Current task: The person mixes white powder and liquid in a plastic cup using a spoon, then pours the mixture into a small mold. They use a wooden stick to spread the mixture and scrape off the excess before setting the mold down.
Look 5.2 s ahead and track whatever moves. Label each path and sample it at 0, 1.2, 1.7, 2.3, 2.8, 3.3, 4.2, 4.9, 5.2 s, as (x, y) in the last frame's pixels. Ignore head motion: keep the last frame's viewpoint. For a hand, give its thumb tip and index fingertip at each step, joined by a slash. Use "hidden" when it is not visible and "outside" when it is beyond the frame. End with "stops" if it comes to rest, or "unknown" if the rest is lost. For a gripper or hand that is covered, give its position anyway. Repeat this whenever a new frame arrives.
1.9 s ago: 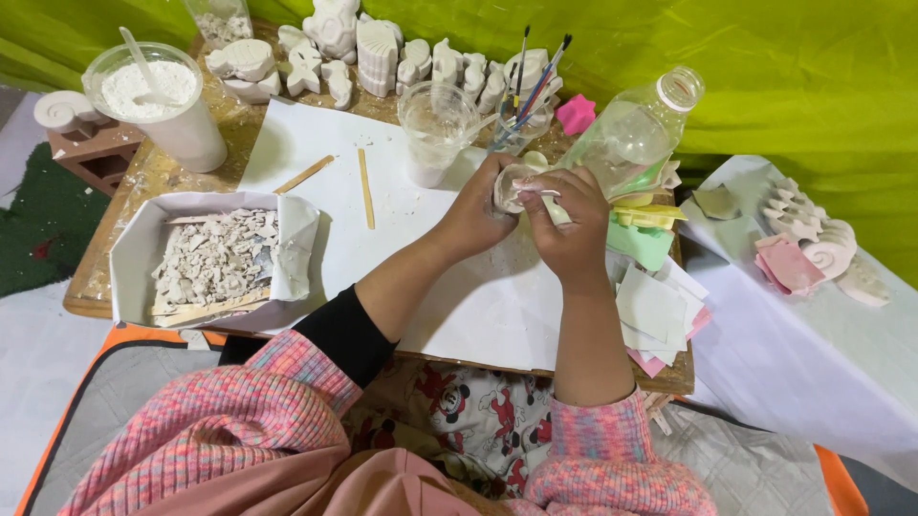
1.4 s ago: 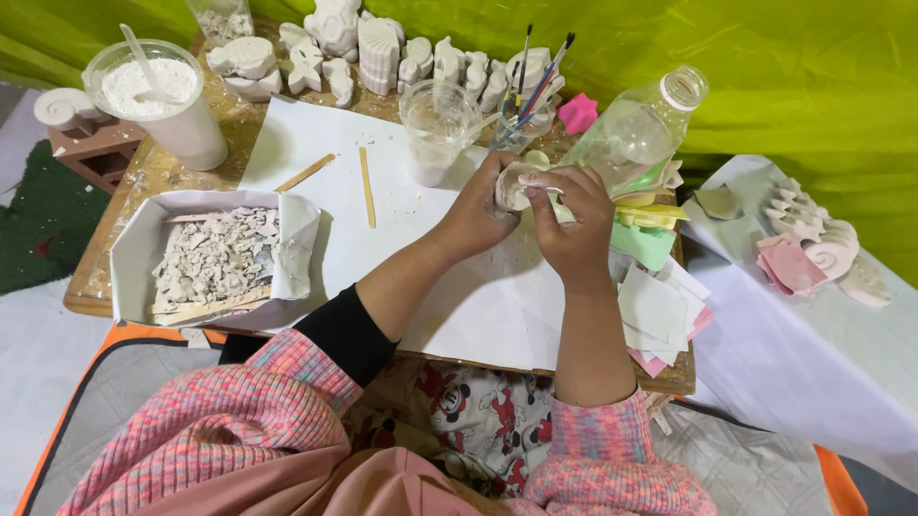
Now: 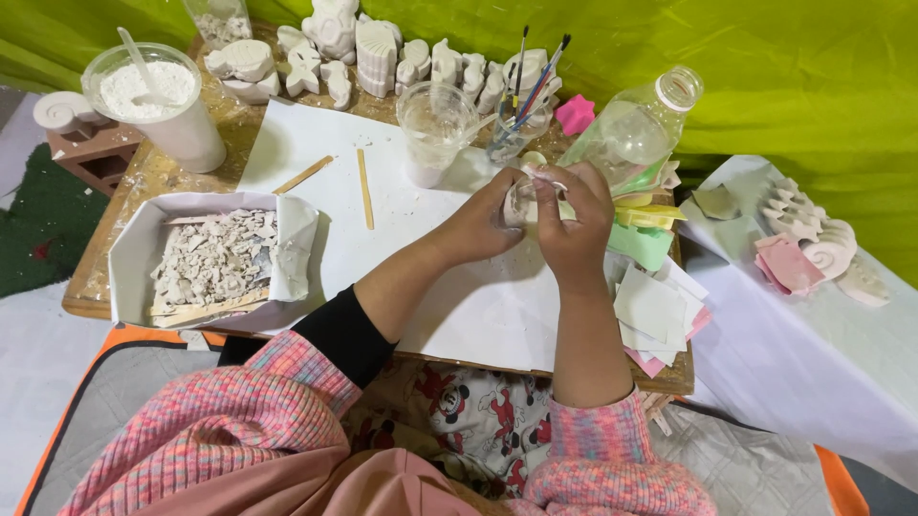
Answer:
plaster-coated wooden stick: (545, 181) (543, 179) (541, 187) (535, 184) (539, 185) (531, 183) (524, 197) (527, 191) (545, 187)
left hand: (520, 232)/(529, 193) (523, 233)/(530, 193) (530, 236)/(534, 196) (521, 219)/(523, 185) (518, 213)/(518, 180) (520, 219)/(522, 184) (515, 216)/(520, 175) (513, 214)/(520, 173) (535, 218)/(527, 168)
right hand: (536, 175)/(530, 172) (536, 177)/(531, 173) (522, 182)/(518, 178) (529, 183)/(542, 177) (550, 175)/(540, 176) (531, 181)/(527, 173) (517, 193)/(515, 190) (523, 190)/(524, 184) (529, 180)/(573, 142)

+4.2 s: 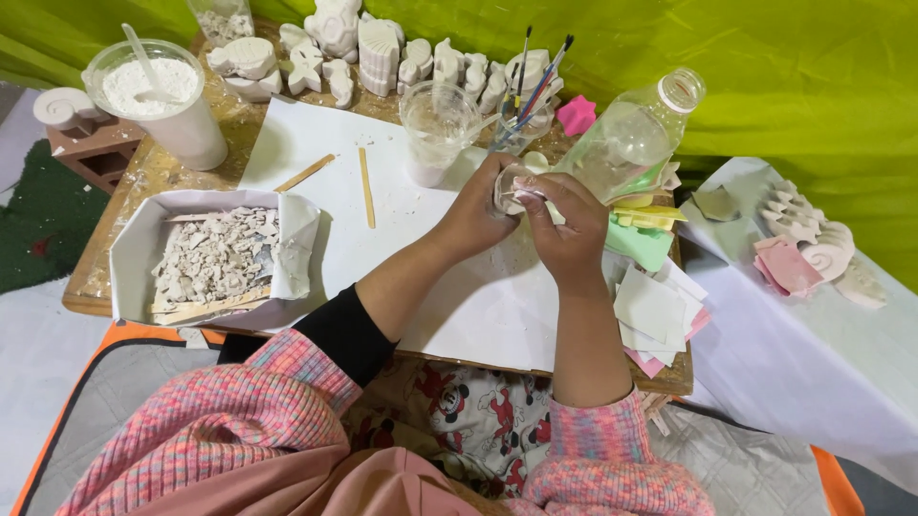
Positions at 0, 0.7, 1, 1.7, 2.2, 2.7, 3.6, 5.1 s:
small plastic mixing cup: (512, 189) (515, 188) (521, 186) (530, 186) (523, 176) (527, 175) (533, 250) (513, 169)
plaster-coated wooden stick: (528, 193) (531, 188) (549, 184) (554, 185) (548, 177) (548, 184) (542, 280) (539, 190)
yellow silicone mold: (645, 215) (645, 215) (645, 215) (649, 212) (660, 229) (547, 258) (517, 295) (529, 267)
left hand: (517, 212)/(523, 171) (516, 211)/(523, 170) (538, 215)/(531, 164) (548, 211)/(536, 164) (538, 201)/(526, 155) (534, 202)/(528, 156) (504, 267)/(545, 238) (507, 200)/(521, 146)
right hand: (521, 190)/(519, 186) (527, 186)/(528, 180) (533, 177)/(578, 139) (662, 225)/(663, 202) (681, 239)/(688, 235) (568, 281)/(570, 285) (522, 303)/(547, 281) (547, 290)/(551, 292)

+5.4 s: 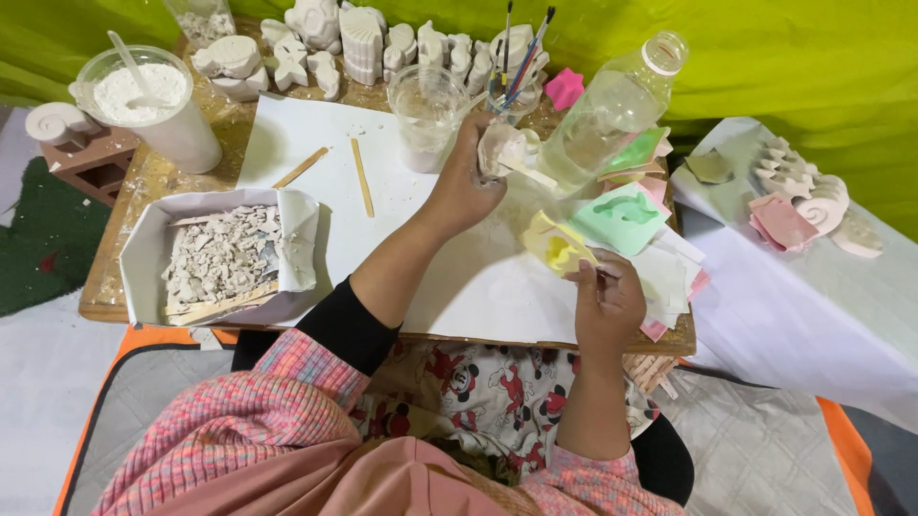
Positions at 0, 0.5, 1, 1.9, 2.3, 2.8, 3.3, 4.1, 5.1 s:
small plastic mixing cup: (501, 151) (510, 157) (529, 197) (530, 219) (531, 225) stops
plaster-coated wooden stick: (529, 172) (537, 176) (544, 228) (537, 254) (560, 258) (553, 248) stops
yellow silicone mold: (556, 247) (532, 256) (520, 262) stops
left hand: (497, 174)/(501, 118) (520, 189)/(511, 129) (510, 220)/(530, 180) (504, 234)/(538, 203) (504, 236)/(537, 206) (503, 235)/(535, 212) (509, 239)/(532, 213) stops
right hand: (584, 261)/(590, 265) (560, 260)/(574, 252) (547, 259)/(560, 249) (531, 271)/(533, 263) (564, 266)/(563, 263) stops

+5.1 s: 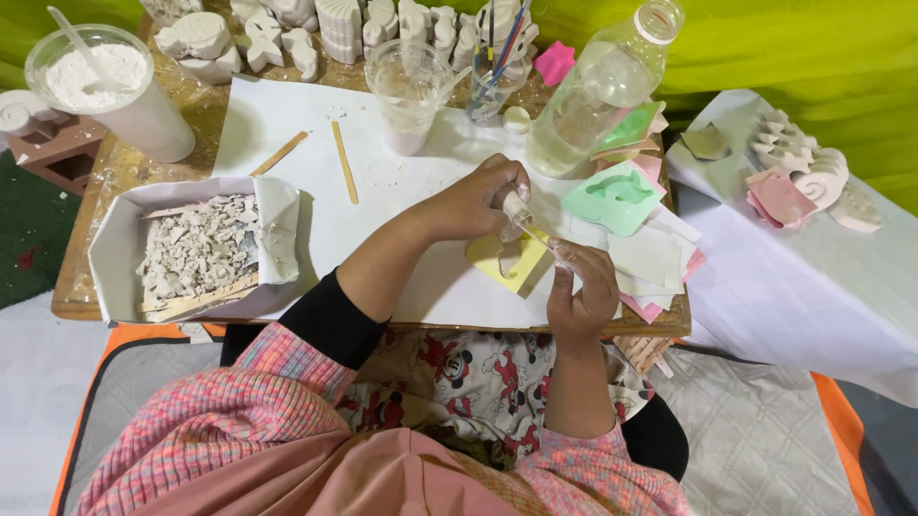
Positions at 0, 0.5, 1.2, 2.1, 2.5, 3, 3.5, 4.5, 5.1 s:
small plastic mixing cup: (515, 215) (515, 213) (511, 198) (517, 188) (518, 190) (518, 192) (517, 200) (520, 216) (522, 218)
plaster-coated wooden stick: (545, 241) (545, 241) (570, 256) (540, 260) (540, 258) (544, 256) (555, 262) (555, 252) (556, 251)
left hand: (498, 229)/(522, 202) (507, 232)/(523, 201) (499, 212)/(516, 187) (495, 202)/(519, 166) (494, 205)/(519, 168) (494, 209)/(518, 169) (493, 212)/(519, 179) (501, 228)/(527, 202) (500, 226)/(527, 207)
right hand: (559, 260)/(556, 256) (560, 258)/(557, 256) (604, 280)/(605, 273) (549, 266)/(553, 239) (558, 267)/(569, 245) (558, 258)/(565, 237) (579, 271)/(592, 253) (575, 267)/(579, 264) (575, 265)/(578, 262)

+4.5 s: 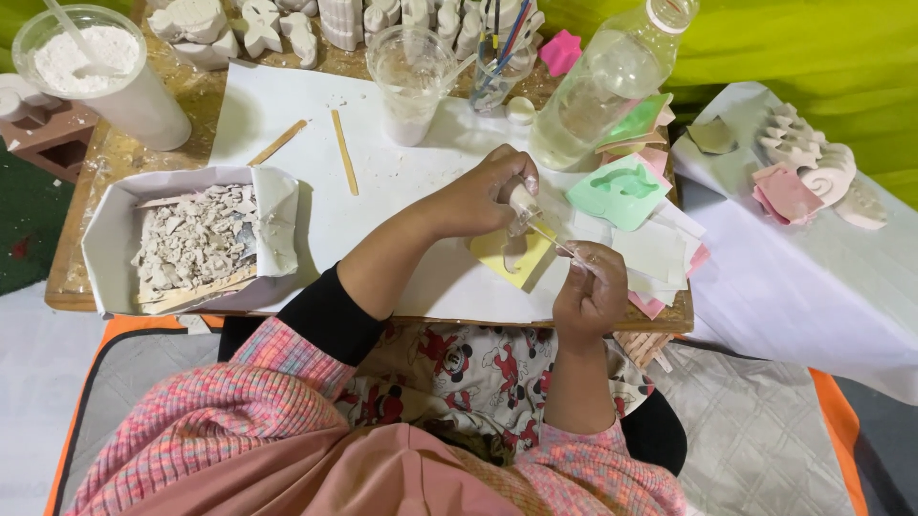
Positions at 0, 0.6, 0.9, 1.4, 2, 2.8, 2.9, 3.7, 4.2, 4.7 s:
small plastic mixing cup: (524, 208) (526, 211) (527, 211) (518, 194) (520, 179) (515, 165) (515, 165) (514, 157) stops
plaster-coated wooden stick: (559, 245) (561, 245) (561, 246) (575, 253) (547, 257) (547, 256) (547, 257) (539, 253) (540, 257) (547, 271)
left hand: (504, 220)/(531, 194) (503, 218)/(532, 199) (503, 218)/(533, 199) (500, 207)/(523, 179) (494, 194)/(515, 153) (490, 184)/(509, 144) (489, 184)/(508, 144) (490, 178)/(507, 138) (490, 175)/(504, 132) (489, 175)/(502, 133)
right hand: (580, 261)/(583, 258) (580, 260)/(583, 256) (581, 258)/(581, 254) (614, 271)/(617, 264) (565, 255)/(567, 250) (571, 257)/(576, 244) (573, 261)/(577, 249) (547, 260)/(546, 251) (552, 265)/(549, 254) (563, 286)/(609, 248)

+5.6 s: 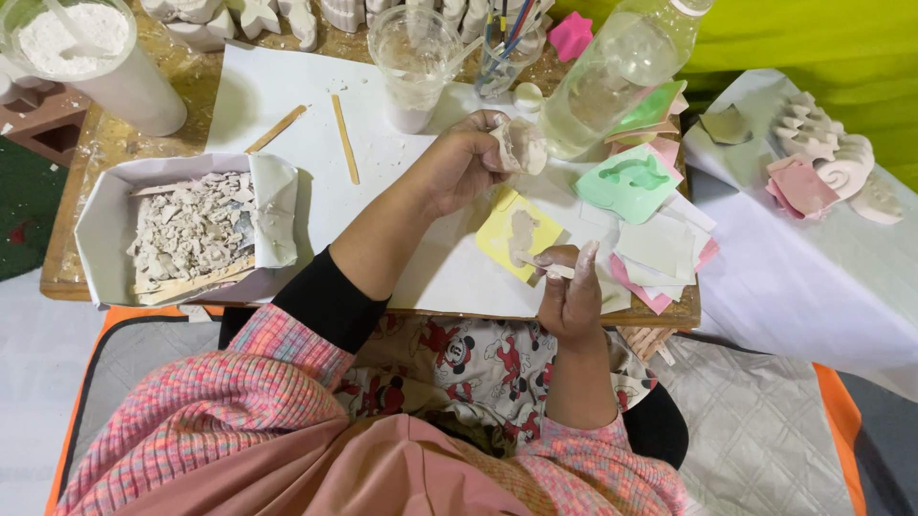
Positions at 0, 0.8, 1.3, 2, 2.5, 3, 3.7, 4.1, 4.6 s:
small plastic mixing cup: (519, 146) (521, 149) (524, 163) (527, 184) (524, 186) (526, 192) (531, 191) (528, 184) (520, 159)
plaster-coated wooden stick: (549, 267) (552, 266) (577, 257) (556, 246) (571, 251) (583, 246) (583, 240) (593, 247) (560, 234)
left hand: (493, 166)/(507, 121) (496, 167)/(510, 122) (498, 180)/(516, 137) (502, 194)/(526, 158) (504, 197)/(529, 166) (511, 207)/(536, 181) (516, 207)/(540, 179) (509, 198)/(534, 168) (504, 176)/(518, 136)
right hand: (554, 276)/(595, 241) (564, 276)/(600, 240) (601, 271)/(651, 241) (568, 256)/(593, 223) (591, 261)/(620, 231) (616, 265)/(640, 244) (606, 254)/(614, 245) (624, 263)/(634, 251) (591, 243)/(594, 230)

